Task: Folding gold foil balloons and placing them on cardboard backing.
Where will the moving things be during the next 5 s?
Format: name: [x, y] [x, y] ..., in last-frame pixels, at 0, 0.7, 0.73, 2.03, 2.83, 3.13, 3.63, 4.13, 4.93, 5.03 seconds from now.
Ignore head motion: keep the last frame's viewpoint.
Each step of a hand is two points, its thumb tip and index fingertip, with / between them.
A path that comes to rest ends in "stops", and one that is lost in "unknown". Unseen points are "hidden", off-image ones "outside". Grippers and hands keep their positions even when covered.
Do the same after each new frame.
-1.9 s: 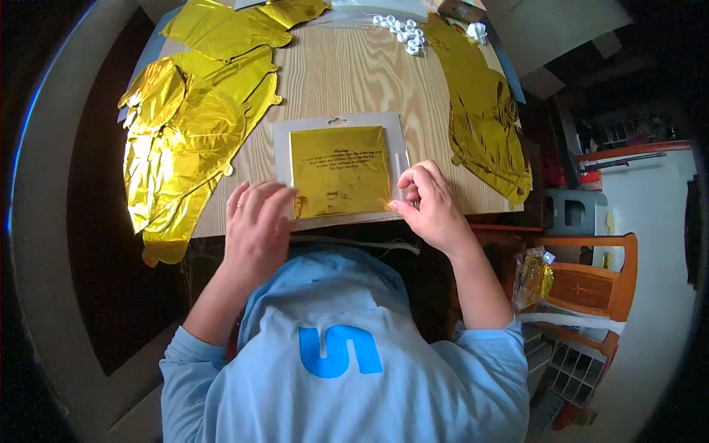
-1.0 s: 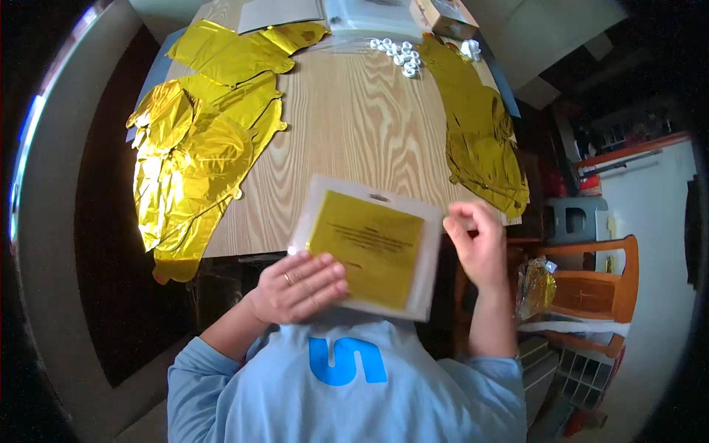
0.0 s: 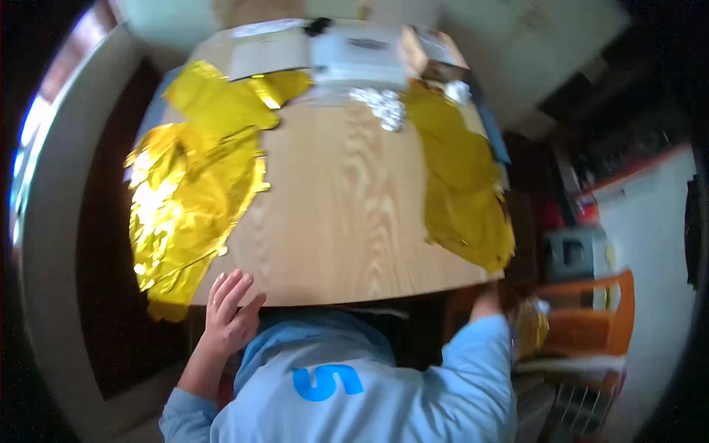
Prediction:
gold foil letter A balloon: [202, 199] [202, 199] [197, 222] [299, 189] [267, 189] [310, 177] [348, 190] [232, 199] stops
gold foil letter balloon: [460, 177] [460, 177] [460, 177] [460, 177] [460, 177] [460, 177] [452, 175] [444, 170] [506, 84] [498, 85]
left hand: [248, 305]/[258, 296] [192, 262]/[181, 238] [196, 265]/[185, 240] [263, 220]/[255, 178] [203, 214]/[205, 217] [289, 191]/[295, 159] [317, 205]/[317, 164] [376, 140]/[377, 131] [453, 171]/[451, 168] [425, 211]/[422, 197]
right hand: [492, 261]/[494, 262] [296, 224]/[292, 210] [283, 226]/[281, 210] [334, 160]/[335, 134] [324, 167]/[328, 141] [362, 217]/[364, 187] [427, 124]/[439, 123] [435, 115]/[438, 121] [540, 51]/[528, 45] [553, 29]/[530, 19]

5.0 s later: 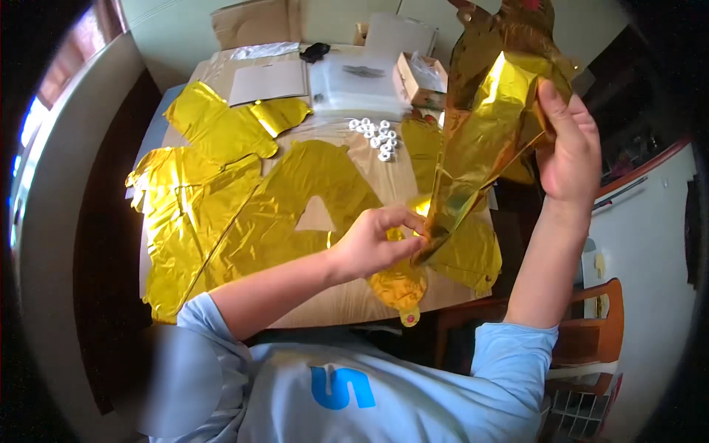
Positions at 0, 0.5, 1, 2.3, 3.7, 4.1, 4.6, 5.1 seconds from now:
gold foil letter balloon: [493, 127] [371, 192] [343, 227] [336, 226] [326, 240] stops
gold foil letter L balloon: [277, 115] [277, 115] [277, 115] [277, 115] [275, 117] [268, 121] [250, 120] [128, 76]
left hand: [422, 242]/[420, 229] [327, 256]/[325, 224] [306, 302]/[304, 259] [269, 145]/[267, 144] [269, 152]/[269, 143] [253, 118]/[243, 110] [234, 109]/[232, 110] [108, 47]/[108, 43]
right hand: [546, 84]/[527, 73] [376, 86]/[374, 84] [340, 139]/[341, 129] [343, 130]/[350, 122] [280, 143]/[278, 134] [278, 150]/[278, 144] [268, 148]/[267, 131] [264, 155]/[267, 135]

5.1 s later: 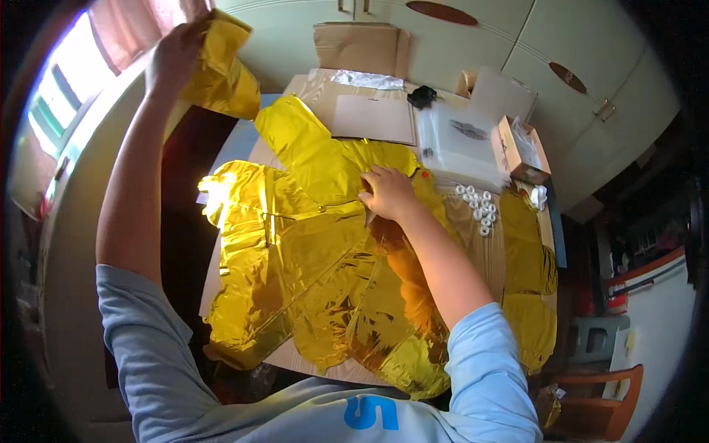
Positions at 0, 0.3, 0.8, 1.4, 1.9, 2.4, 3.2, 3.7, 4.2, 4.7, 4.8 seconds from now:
gold foil letter L balloon: [222, 72] [226, 54] [211, 132] [459, 195] [427, 307] [428, 309] [425, 312] [427, 313] [433, 313] [416, 316] [416, 317]
left hand: [200, 32]/[200, 27] [180, 9]/[179, 5] [207, 80]/[212, 71] [384, 351]/[400, 319] [373, 338]/[385, 313] [365, 313]/[373, 289] [382, 330]/[397, 310] [380, 333]/[398, 312] [406, 338]/[420, 325] [392, 335]/[431, 322] [394, 338]/[432, 322]
right hand: [363, 197]/[367, 176] [365, 192]/[371, 171] [334, 168]/[362, 99] [565, 132]/[559, 117] [441, 378]/[442, 367] [429, 383]/[430, 374] [443, 400]/[442, 403] [448, 382]/[436, 381] [449, 380]/[441, 380] [401, 393]/[407, 384] [403, 401]/[410, 386]

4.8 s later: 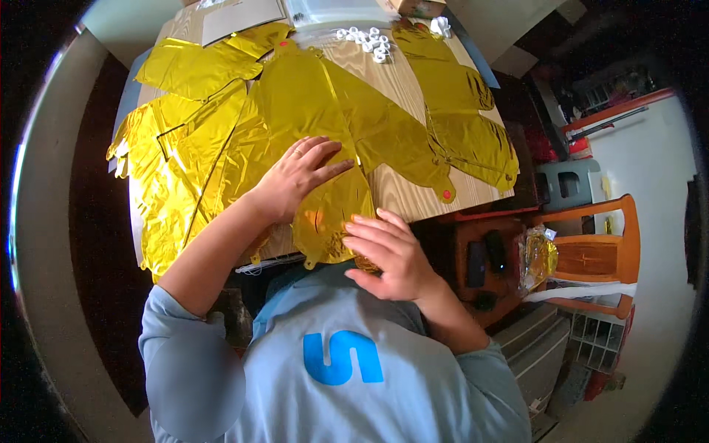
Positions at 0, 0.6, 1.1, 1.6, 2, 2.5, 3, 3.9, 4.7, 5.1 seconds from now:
left hand: [320, 194]/[353, 159] [320, 184]/[350, 160] [348, 199]/[367, 173] [342, 198]/[363, 171] [340, 189]/[359, 160] [325, 153]/[331, 124] [331, 152]/[332, 124] [329, 153]/[330, 123] [330, 151]/[330, 123] [330, 150]/[324, 107]
right hand: [356, 259]/[354, 237] [364, 218]/[358, 186] [365, 221]/[360, 191] [379, 243]/[369, 224] [381, 241]/[371, 226] [377, 116]/[372, 105] [362, 104]/[372, 97] [365, 114]/[349, 94] [350, 126]/[337, 109] [343, 126]/[329, 106]

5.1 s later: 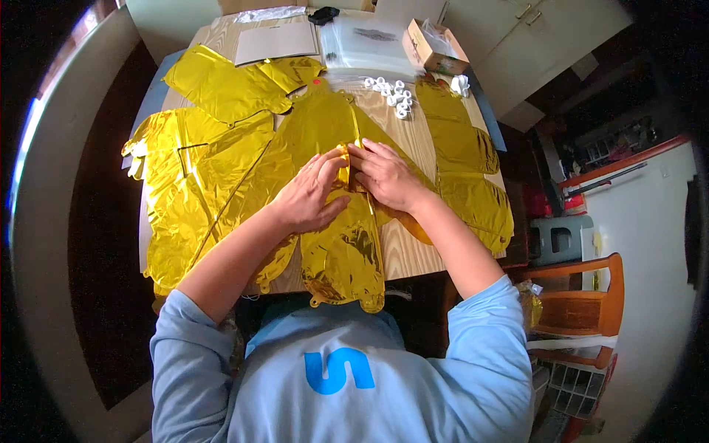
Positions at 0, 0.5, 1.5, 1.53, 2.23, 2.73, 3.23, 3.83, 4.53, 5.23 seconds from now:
gold foil letter A balloon: [288, 166] [288, 166] [288, 166] [288, 166] [288, 166] [288, 166] [281, 198] [288, 205] [288, 178] [288, 178]
left hand: [345, 199]/[345, 158] [345, 199]/[345, 171] [337, 185]/[339, 165] [328, 186]/[331, 167] [308, 213]/[310, 175] [281, 228]/[280, 190] [282, 247]/[280, 207] [280, 258]/[280, 217] [318, 235]/[320, 191] [347, 229]/[348, 182]

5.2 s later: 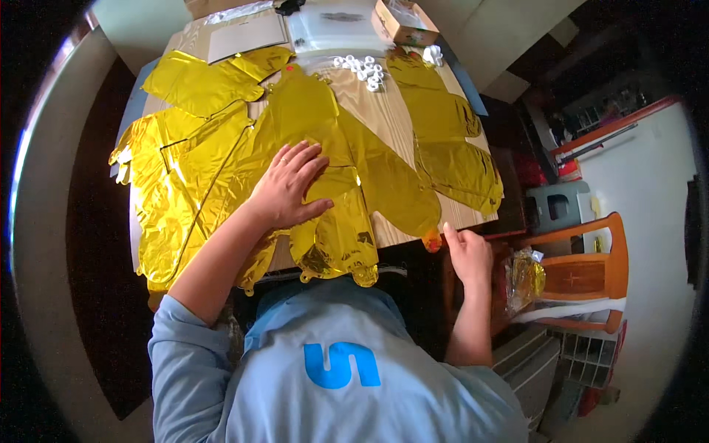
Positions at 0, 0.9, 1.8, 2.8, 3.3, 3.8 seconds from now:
gold foil letter A balloon: [366, 166] [321, 170] [319, 179] [315, 179] [277, 183] [293, 189]
gold foil letter L balloon: [323, 175] [319, 174] [318, 179] [317, 176] [311, 178] [311, 185]
left hand: [327, 203]/[323, 158] [295, 197]/[313, 157] [299, 180]/[308, 144] [330, 127]/[339, 109] [237, 281]/[247, 295] [286, 255]/[283, 251]
right hand: [442, 222]/[448, 237] [346, 183]/[343, 152] [340, 189]/[340, 149] [348, 228]/[344, 183] stops

